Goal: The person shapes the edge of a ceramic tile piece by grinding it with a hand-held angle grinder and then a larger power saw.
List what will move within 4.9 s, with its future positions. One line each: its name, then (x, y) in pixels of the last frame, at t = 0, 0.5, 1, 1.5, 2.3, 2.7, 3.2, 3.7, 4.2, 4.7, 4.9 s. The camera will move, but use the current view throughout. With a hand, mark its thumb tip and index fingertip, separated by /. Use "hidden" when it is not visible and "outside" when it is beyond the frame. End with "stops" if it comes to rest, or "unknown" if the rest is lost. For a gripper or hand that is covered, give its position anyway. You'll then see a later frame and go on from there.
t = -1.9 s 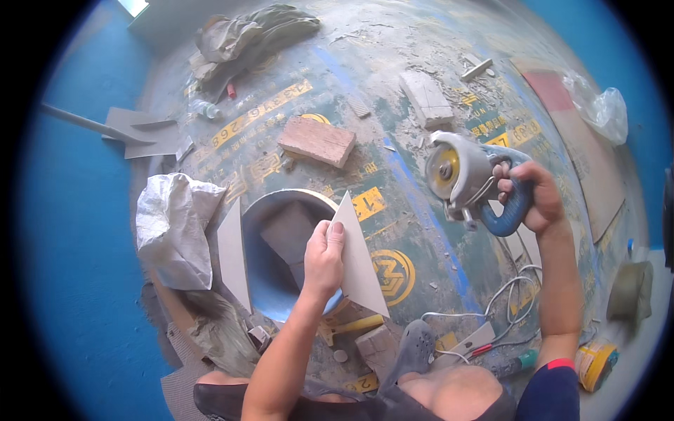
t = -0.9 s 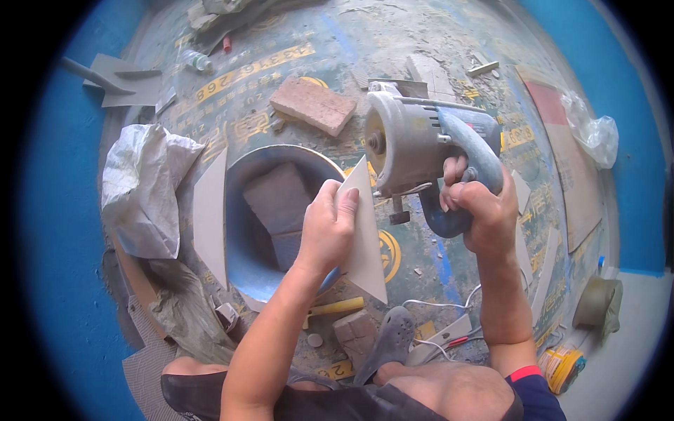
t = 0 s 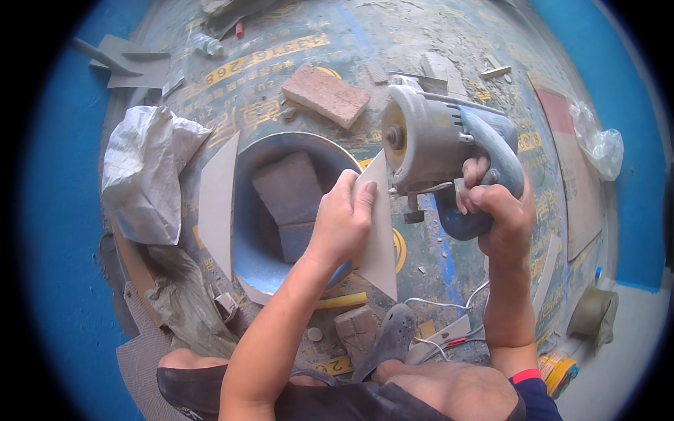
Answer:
grey power saw with blue handle: (444, 144) (443, 142) (443, 143) (442, 143) (443, 148) (443, 151) (445, 154) (445, 159) (445, 160) (443, 148) (441, 150)
right hand: (482, 192)/(475, 174) (484, 193)/(465, 150) (483, 196)/(475, 175) (487, 198)/(479, 173) (490, 203)/(482, 178) (490, 205)/(482, 181) (492, 206)/(485, 185) (494, 208)/(485, 185) (492, 205)/(481, 182) (491, 192)/(484, 174) (491, 195)/(483, 174)

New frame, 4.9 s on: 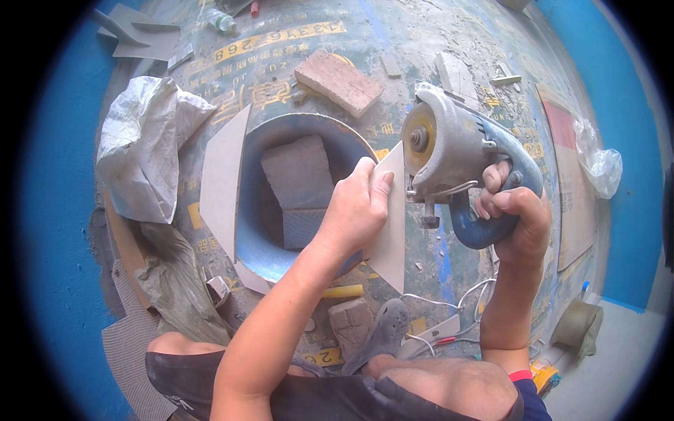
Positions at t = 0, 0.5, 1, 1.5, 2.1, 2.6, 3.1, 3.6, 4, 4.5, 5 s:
grey power saw with blue handle: (463, 149) (464, 154) (463, 160) (464, 166) (464, 172) (464, 178) (464, 184) (463, 190) (465, 197) (464, 203) (464, 207)
right hand: (507, 198)/(500, 177) (509, 204)/(499, 181) (511, 209)/(500, 189) (511, 213)/(503, 197) (510, 221)/(505, 205) (511, 227)/(504, 208) (512, 233)/(501, 213) (513, 241)/(504, 218) (513, 246)/(504, 223) (513, 253)/(504, 230) (513, 259)/(503, 235)

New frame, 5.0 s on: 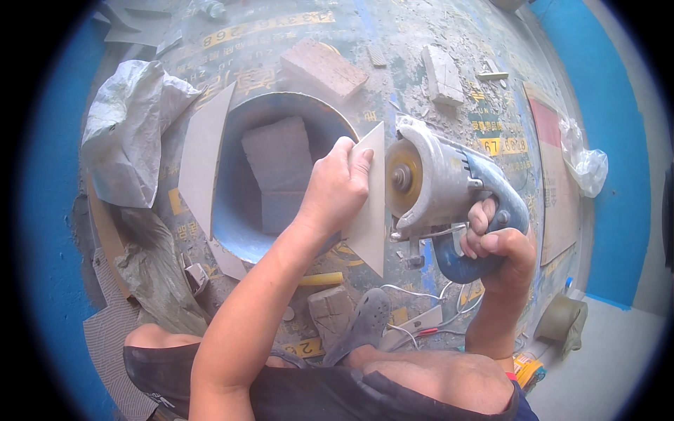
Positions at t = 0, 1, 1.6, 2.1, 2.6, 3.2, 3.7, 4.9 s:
grey power saw with blue handle: (447, 187) (446, 202) (448, 210) (446, 218) (446, 225) (445, 232) (443, 238) (444, 250)
right hand: (498, 240)/(487, 217) (497, 253)/(488, 230) (496, 264)/(486, 234) (495, 271)/(485, 241) (495, 278)/(485, 249) (494, 286)/(485, 258) (493, 292)/(484, 263) (490, 298)/(486, 279)

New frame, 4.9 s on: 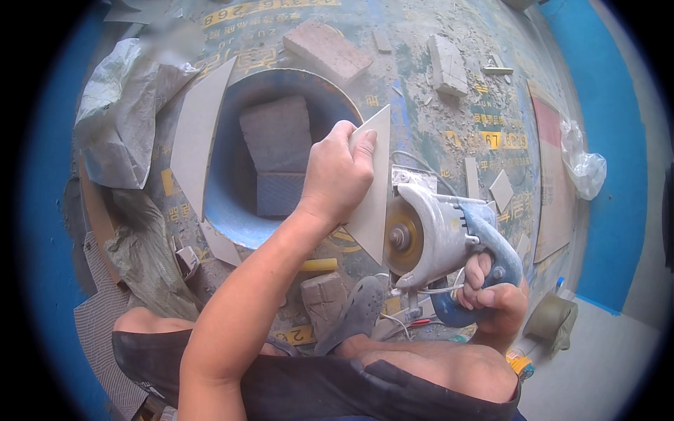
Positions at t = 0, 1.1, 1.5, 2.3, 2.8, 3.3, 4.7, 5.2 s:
grey power saw with blue handle: (444, 241) (444, 245) (442, 248) (445, 238) (439, 239) (443, 248) (456, 224) (472, 155)
beige trapezoid tile piece: (374, 191) (374, 190) (373, 190) (349, 162) (181, 145) (189, 145) (332, 207) (337, 207)
beige trapezoid tile piece: (196, 136) (196, 136) (196, 136) (196, 136) (196, 136) (204, 119) (374, 178) (385, 176)
left hand: (370, 133)/(359, 148) (371, 133)/(359, 149) (371, 133)/(359, 149) (320, 73)/(319, 73) (221, 117)/(168, 112) (221, 126)/(177, 121) (357, 158)/(337, 152) (370, 147)/(351, 146)
right hand: (490, 293)/(486, 273) (490, 297)/(484, 275) (489, 299)/(481, 272) (485, 263)/(482, 248) (475, 258)/(472, 247) (472, 266)/(471, 257) (490, 256)/(488, 236) (496, 197)/(494, 179)

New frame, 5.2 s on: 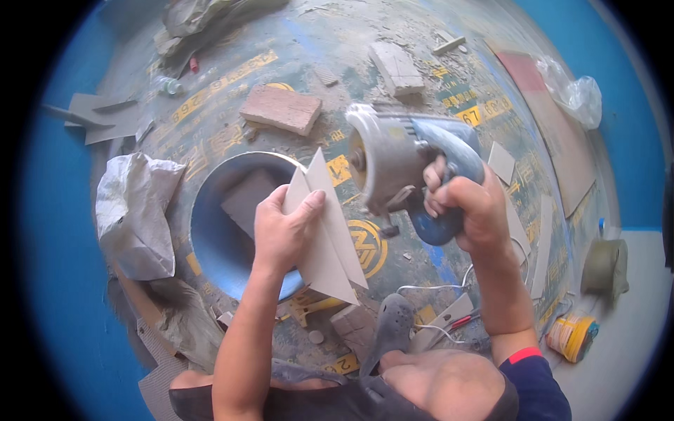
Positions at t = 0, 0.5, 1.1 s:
grey power saw with blue handle: (405, 163) (380, 130) (369, 131)
left hand: (323, 192)/(315, 194) (323, 197)/(301, 168) (329, 197)/(307, 162)
right hand: (445, 192)/(440, 174) (415, 163)/(410, 156) (415, 166)/(413, 153)

